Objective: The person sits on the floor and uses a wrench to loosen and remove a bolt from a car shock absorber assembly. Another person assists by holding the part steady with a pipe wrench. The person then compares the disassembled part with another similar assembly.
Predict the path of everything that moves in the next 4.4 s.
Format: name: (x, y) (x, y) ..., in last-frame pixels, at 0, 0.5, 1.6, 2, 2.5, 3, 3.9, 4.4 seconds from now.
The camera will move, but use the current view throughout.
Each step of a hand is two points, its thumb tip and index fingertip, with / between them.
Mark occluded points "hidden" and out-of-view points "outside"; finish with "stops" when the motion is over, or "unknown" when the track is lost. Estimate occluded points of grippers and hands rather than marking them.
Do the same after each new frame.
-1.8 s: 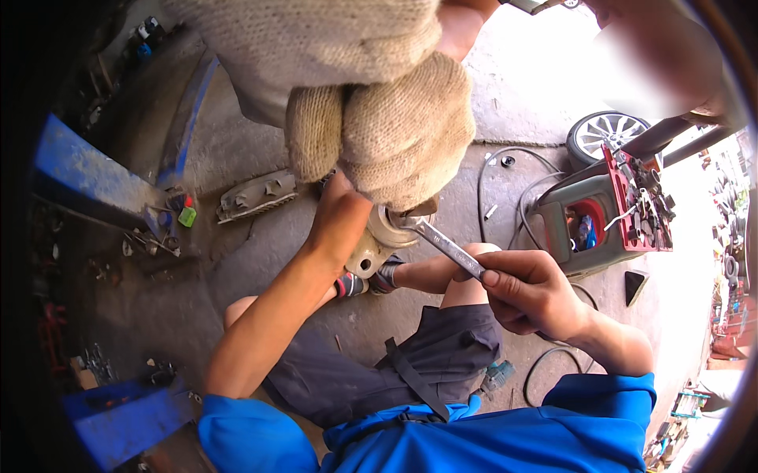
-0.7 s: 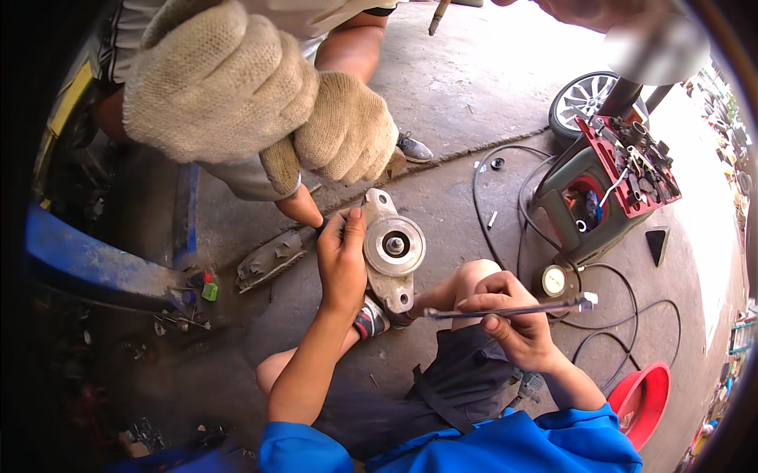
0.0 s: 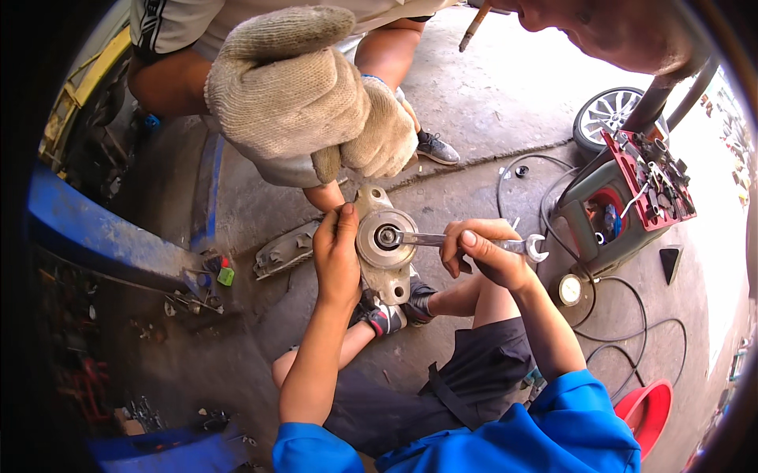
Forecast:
silver combination wrench: (462, 242) (462, 254) (442, 277) (434, 291) (435, 290) (426, 294) (418, 307) (407, 295)
shock absorber with aluminium top mount: (386, 239) (387, 236) (373, 243) (376, 240) (386, 245) (385, 245) (373, 247) (371, 233)
left hand: (346, 205)/(361, 222) (358, 233)/(354, 218) (408, 259)/(390, 232) (406, 267)/(383, 223) (414, 266)/(394, 231) (423, 262)/(386, 225) (382, 254)/(361, 237) (372, 243)/(356, 212)
right hand: (465, 236)/(453, 262) (460, 242)/(447, 270) (465, 350)/(436, 266) (450, 301)/(420, 264) (452, 312)/(427, 274) (443, 310)/(418, 306) (428, 326)/(400, 321) (417, 318)/(387, 310)

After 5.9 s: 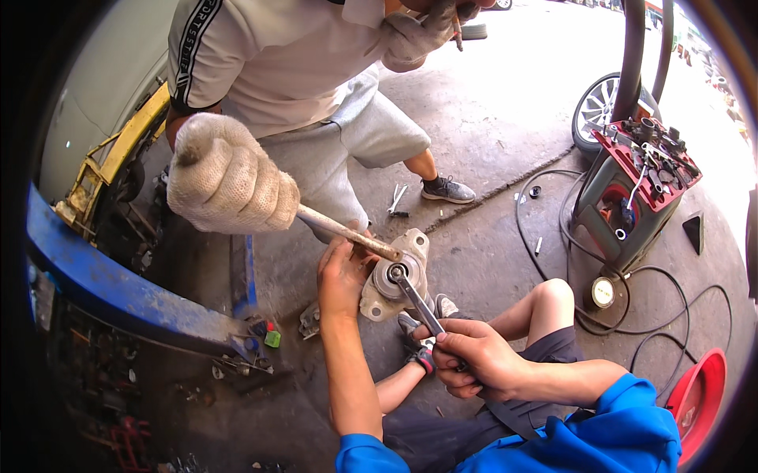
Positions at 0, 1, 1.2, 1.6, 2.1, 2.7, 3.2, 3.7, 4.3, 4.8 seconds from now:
silver combination wrench: (431, 322) (432, 322) (432, 322) (441, 322) (445, 326) (466, 319) (463, 325) (475, 314) (470, 314) (442, 313)
shock absorber with aluminium top mount: (396, 276) (403, 275) (403, 275) (403, 275) (403, 275) (424, 275) (408, 289) (415, 283) (411, 282) (395, 287)
large adjustable wrench: (322, 222) (323, 245) (316, 251) (332, 231) (379, 227) (418, 209) (425, 228) stops
left hand: (343, 243)/(357, 226) (341, 239)/(351, 241) (329, 247)/(339, 246) (344, 224)/(355, 233) (381, 201)/(384, 213) (403, 196)/(429, 191) (416, 323)/(394, 264) (447, 302)/(411, 262) (449, 301)/(405, 261) (436, 304)/(388, 270)

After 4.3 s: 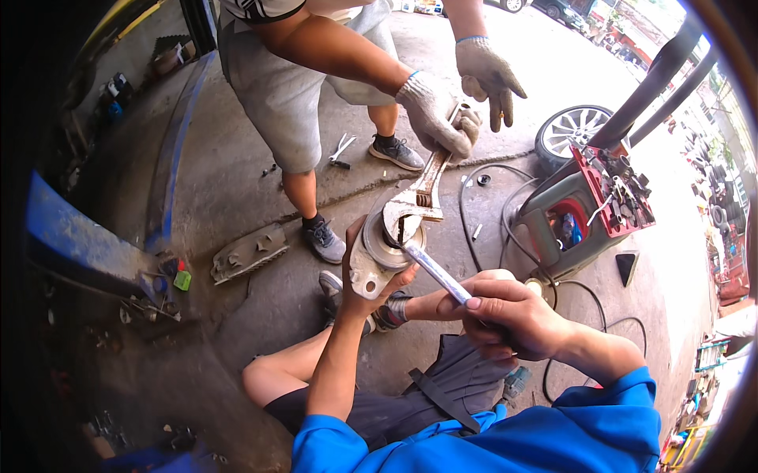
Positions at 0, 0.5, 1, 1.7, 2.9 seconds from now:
silver combination wrench: (458, 293) (433, 288) (405, 300) (399, 334) (378, 368)
shock absorber with aluminium top mount: (390, 242) (367, 244) (352, 247) (350, 269) (338, 295)
left hand: (419, 272)/(374, 215) (404, 272)/(350, 221) (387, 271)/(355, 237) (396, 289)/(353, 233) (396, 304)/(350, 243)
right hand: (471, 303)/(444, 314) (437, 287)/(428, 319) (414, 305)/(411, 330) (411, 341)/(404, 360) (389, 375)/(379, 385)

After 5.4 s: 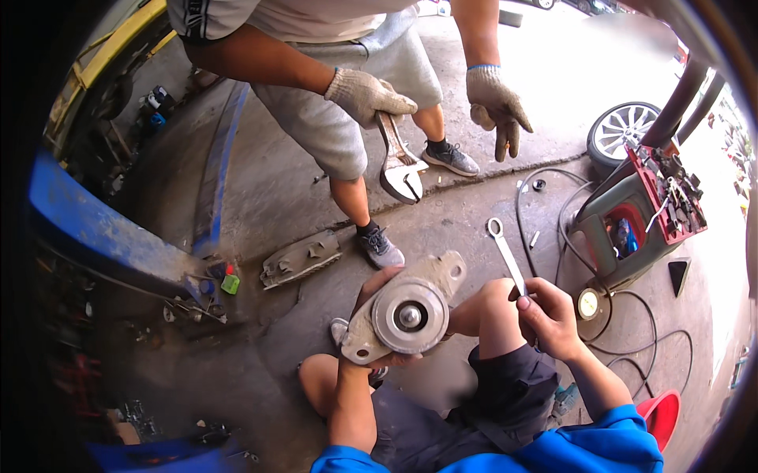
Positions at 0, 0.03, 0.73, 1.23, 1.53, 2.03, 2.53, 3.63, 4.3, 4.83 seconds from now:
silver combination wrench: (516, 277) (518, 278) (534, 260) (540, 259) (532, 266) (526, 275) (451, 213) (473, 208) (475, 186) (447, 147)
shock absorber with aluminium top mount: (409, 316) (409, 322) (428, 383) (448, 379) (414, 306) (395, 283) (384, 261) (391, 245) (411, 205) (414, 208)
left hand: (427, 369)/(390, 269) (425, 379)/(394, 275) (439, 392)/(449, 353) (445, 395)/(464, 337) (409, 370)/(406, 254) (395, 339)/(381, 233) (331, 266)/(361, 231) (367, 281)/(378, 223) (422, 268)/(397, 259) (421, 275)/(400, 257)
right hand: (520, 301)/(513, 298) (520, 300)/(514, 296) (532, 268)/(523, 272) (537, 268)/(529, 271) (527, 276)/(522, 276) (516, 285)/(518, 286) (427, 236)/(427, 237) (439, 229)/(435, 234) (449, 193)/(451, 208) (435, 160)/(434, 162)

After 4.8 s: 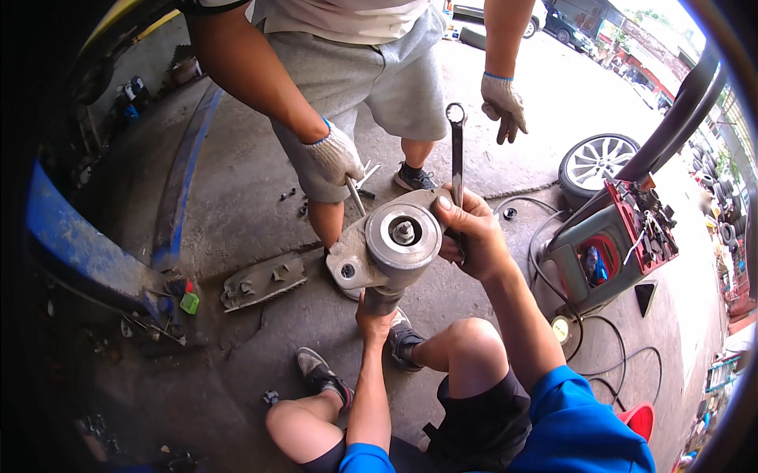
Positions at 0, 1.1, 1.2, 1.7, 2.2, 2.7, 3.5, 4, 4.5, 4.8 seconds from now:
silver combination wrench: (457, 183) (472, 216) (463, 225) (471, 283) (510, 307) (494, 326) (479, 344) (436, 361) (451, 351) (494, 310)
shock absorber with aluminium top mount: (399, 240) (372, 229) (387, 249) (383, 317) (359, 275) (322, 293) (354, 326) (314, 307) (333, 298) (390, 298)
left hand: (397, 307)/(374, 288) (378, 311)/(365, 287) (362, 309)/(345, 278) (418, 327)/(390, 292) (401, 299)/(376, 283) (375, 307)/(352, 293) (403, 339)/(366, 316) (361, 313)/(326, 292) (383, 303)/(354, 283) (424, 312)/(397, 292)
right hand: (444, 197)/(439, 198) (442, 229)/(438, 233) (436, 238)/(430, 235) (447, 320)/(431, 304) (509, 317)/(499, 320) (493, 336)/(494, 328) (477, 350)/(480, 340) (437, 370)/(446, 356) (457, 369)/(458, 349) (511, 318)/(510, 309)

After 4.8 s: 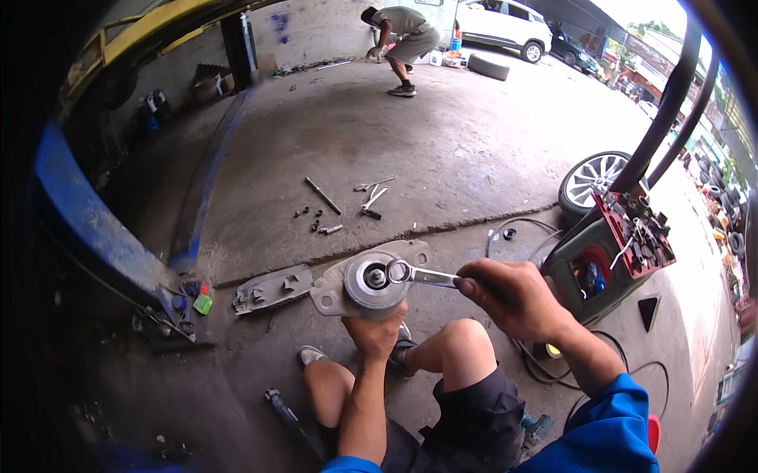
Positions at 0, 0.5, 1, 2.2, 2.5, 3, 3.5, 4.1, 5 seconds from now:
silver combination wrench: (450, 280) (435, 259) (440, 271) (444, 272) (451, 273) (446, 271) (445, 269) (455, 267) (446, 310)
shock absorber with aluminium top mount: (375, 281) (386, 280) (391, 280) (394, 276) (400, 277) (395, 275) (395, 273) (402, 266) (391, 290)
left hand: (404, 296)/(381, 277) (412, 299)/(382, 273) (416, 298)/(386, 280) (419, 300)/(389, 275) (424, 300)/(393, 275) (421, 300)/(389, 274) (413, 293)/(392, 277) (422, 292)/(398, 268) (430, 320)/(394, 283)
right hand: (464, 286)/(466, 282) (442, 253)/(458, 252) (449, 270)/(470, 266) (439, 285)/(471, 275) (446, 284)/(477, 277) (441, 282)/(476, 276) (439, 280)/(470, 272) (446, 281)/(476, 275) (441, 341)/(475, 325)

